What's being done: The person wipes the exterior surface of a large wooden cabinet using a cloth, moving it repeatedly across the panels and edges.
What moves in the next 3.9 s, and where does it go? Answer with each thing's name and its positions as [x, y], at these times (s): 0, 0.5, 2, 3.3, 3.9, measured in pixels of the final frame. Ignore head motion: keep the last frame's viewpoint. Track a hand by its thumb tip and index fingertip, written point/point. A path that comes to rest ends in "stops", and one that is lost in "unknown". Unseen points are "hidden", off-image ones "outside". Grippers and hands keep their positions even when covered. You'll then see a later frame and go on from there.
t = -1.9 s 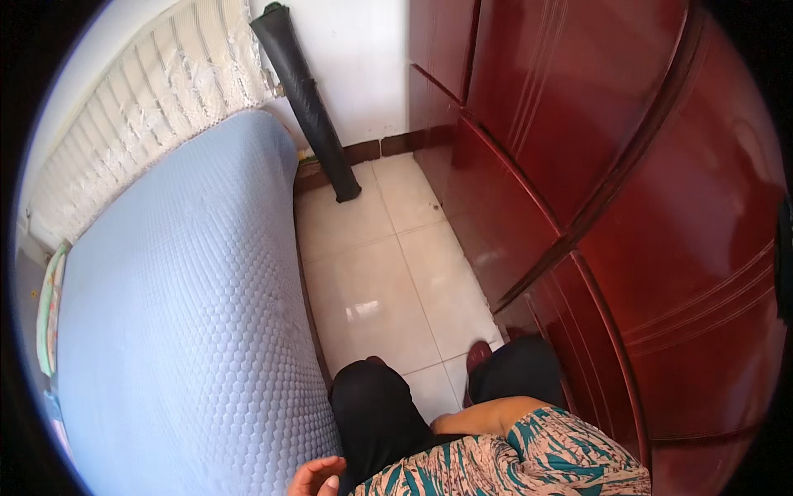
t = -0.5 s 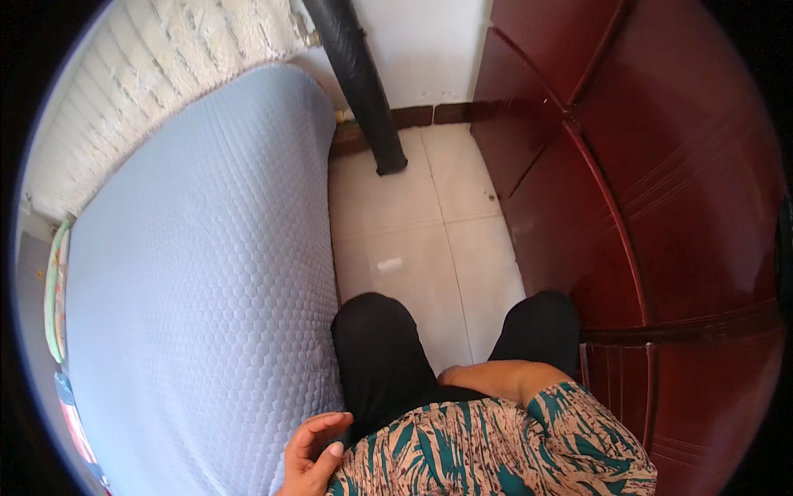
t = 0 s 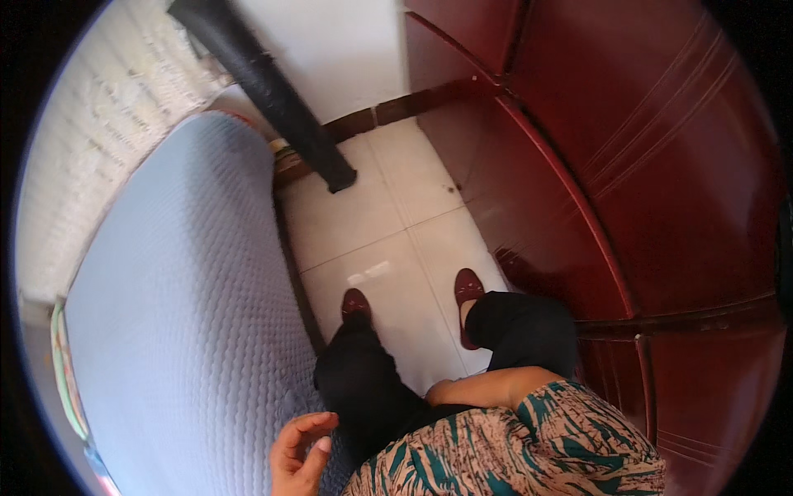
gray cleaning cloth: hidden hidden [460, 191] [510, 146] [582, 296]
left hand: [328, 440]/[324, 420] [279, 389]/[282, 367] [467, 196]/[461, 200] [506, 137]/[493, 120] [576, 293]/[573, 261]
right hand: [429, 406]/[429, 402] [426, 409]/[427, 407] [465, 294]/[465, 282] [463, 347]/[470, 337] [486, 363]/[487, 346]

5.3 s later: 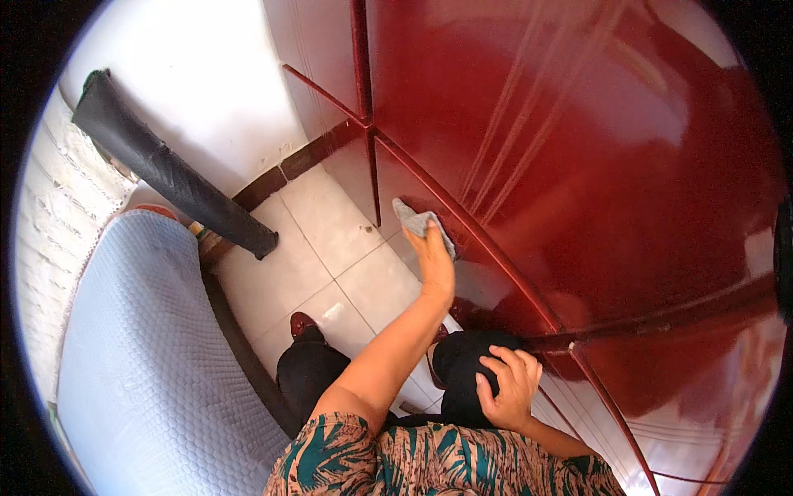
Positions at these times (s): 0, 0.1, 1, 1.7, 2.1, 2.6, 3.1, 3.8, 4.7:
gray cleaning cloth: [421, 224] [408, 219] [457, 304] [398, 247] [469, 321] [454, 255] [464, 285] [473, 297] [472, 337]
left hand: [427, 223]/[407, 217] [411, 216]/[399, 213] [445, 290]/[460, 293] [393, 242]/[407, 242] [460, 303]/[481, 300] [450, 245]/[460, 241] [457, 267]/[471, 258] [462, 279]/[480, 267] [470, 325]/[483, 325]
right hand: [481, 377]/[485, 360] [483, 379]/[486, 363] [484, 376]/[487, 361] [485, 381]/[486, 367] [488, 377]/[489, 363] [457, 372]/[459, 358] [410, 413]/[404, 405] [432, 404]/[432, 395] [459, 393]/[461, 385]

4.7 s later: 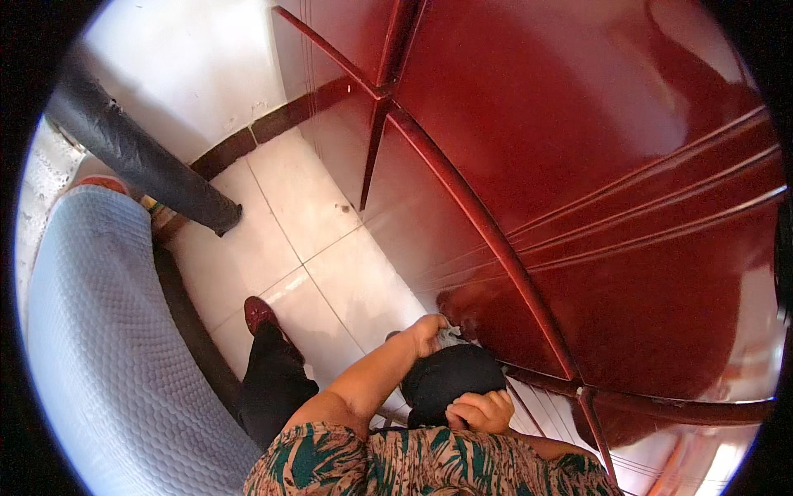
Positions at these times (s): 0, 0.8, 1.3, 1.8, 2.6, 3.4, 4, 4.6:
gray cleaning cloth: [450, 336] [527, 322] [467, 231] [386, 138] [464, 136] [429, 103] [630, 331] [521, 15]
left hand: [449, 324]/[462, 324] [534, 363]/[530, 310] [475, 276]/[474, 226] [389, 178]/[391, 129] [515, 226]/[444, 100] [458, 141]/[404, 70] [599, 388]/[646, 362] [563, 35]/outside
right hand: [447, 413]/[451, 406] [454, 408]/[462, 400] [409, 422]/[411, 415] [361, 387]/[361, 369] [364, 401]/[358, 383] [363, 402]/[359, 386] [359, 373]/[351, 354] [360, 379]/[362, 361]

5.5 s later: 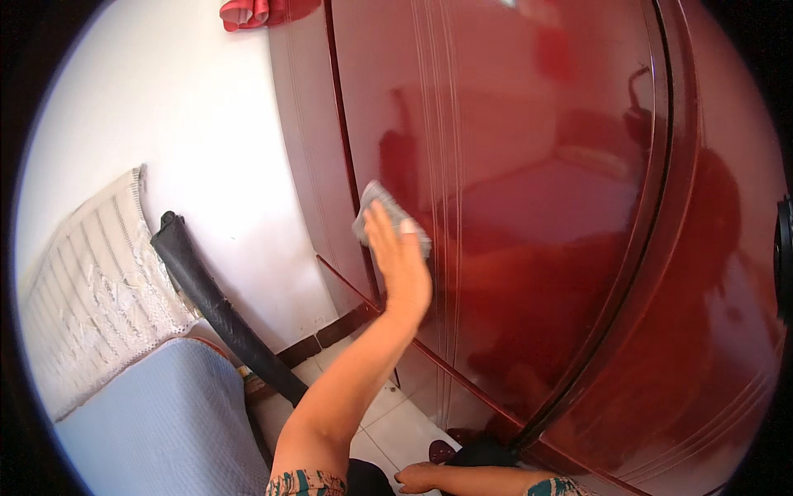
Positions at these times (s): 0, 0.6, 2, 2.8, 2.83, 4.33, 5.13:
gray cleaning cloth: [390, 218] [426, 176] [355, 178] [396, 55] [387, 66] [414, 362] [425, 366]
left hand: [408, 223]/[372, 203] [458, 219]/[431, 160] [352, 145]/[336, 152] [425, 64]/[386, 32] [414, 75]/[376, 46] [393, 361]/[409, 343] [448, 375]/[417, 362]
right hand: [399, 490]/[401, 483] [402, 490]/[402, 483] outside/[400, 490] outside outside outside outside/[393, 494]

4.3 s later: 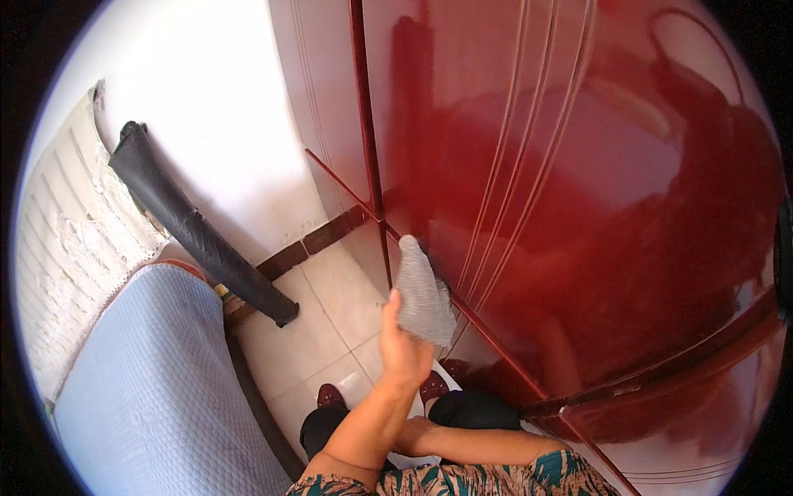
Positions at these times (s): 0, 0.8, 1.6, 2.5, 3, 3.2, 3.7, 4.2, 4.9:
gray cleaning cloth: [421, 294] [431, 295] [397, 251] [466, 331] [516, 385] [507, 376] [408, 283] [450, 330] [460, 338]
left hand: [395, 292]/[415, 267] [459, 312]/[421, 288] [384, 251]/[390, 230] [464, 349]/[455, 313] [523, 407]/[526, 384] [513, 395]/[513, 371] [410, 296]/[391, 272] [452, 343]/[438, 320] [464, 353]/[452, 332]
right hand: [392, 449]/[392, 438] [391, 450]/[381, 435] [395, 456]/[399, 452] [385, 435]/[377, 428] [388, 456]/[381, 451] [390, 461]/[384, 456] [398, 466]/[394, 463] [388, 450]/[380, 443] [389, 441]/[382, 434]

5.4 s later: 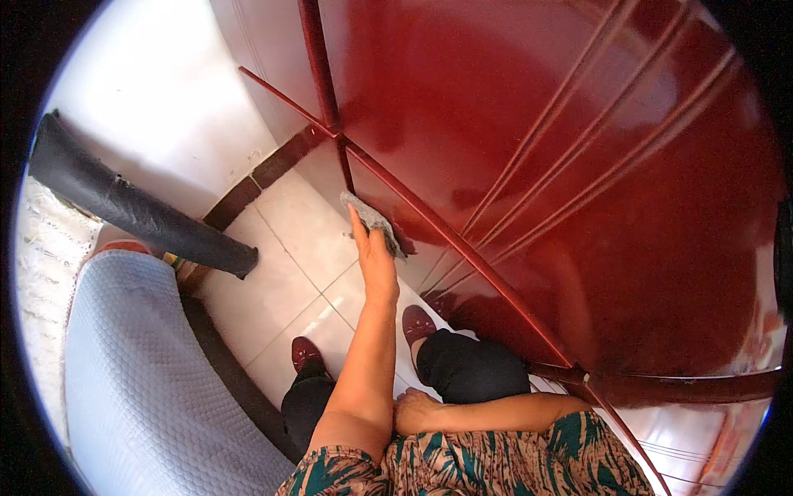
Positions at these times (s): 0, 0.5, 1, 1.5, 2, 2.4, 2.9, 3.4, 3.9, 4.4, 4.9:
gray cleaning cloth: [372, 223] [438, 286] [464, 308] [398, 256] [439, 308] [410, 278] [397, 265] [459, 318] [395, 227] [371, 216] [390, 210]
left hand: [379, 231]/[362, 209] [434, 283]/[412, 271] [467, 305]/[443, 294] [392, 249]/[381, 240] [429, 295]/[440, 293] [406, 263]/[427, 258] [382, 256]/[399, 250] [446, 299]/[466, 295] [414, 235]/[381, 211] [382, 219]/[360, 205] [412, 223]/[378, 204]
right hand: [399, 425]/[400, 419] [390, 417]/[378, 411] [401, 409]/[392, 402] [412, 419]/[411, 416] [414, 418]/[410, 415] [415, 410]/[414, 406] [409, 412]/[411, 407] [404, 426]/[397, 415] [408, 416]/[404, 413] [414, 414]/[413, 408] [410, 412]/[413, 406]

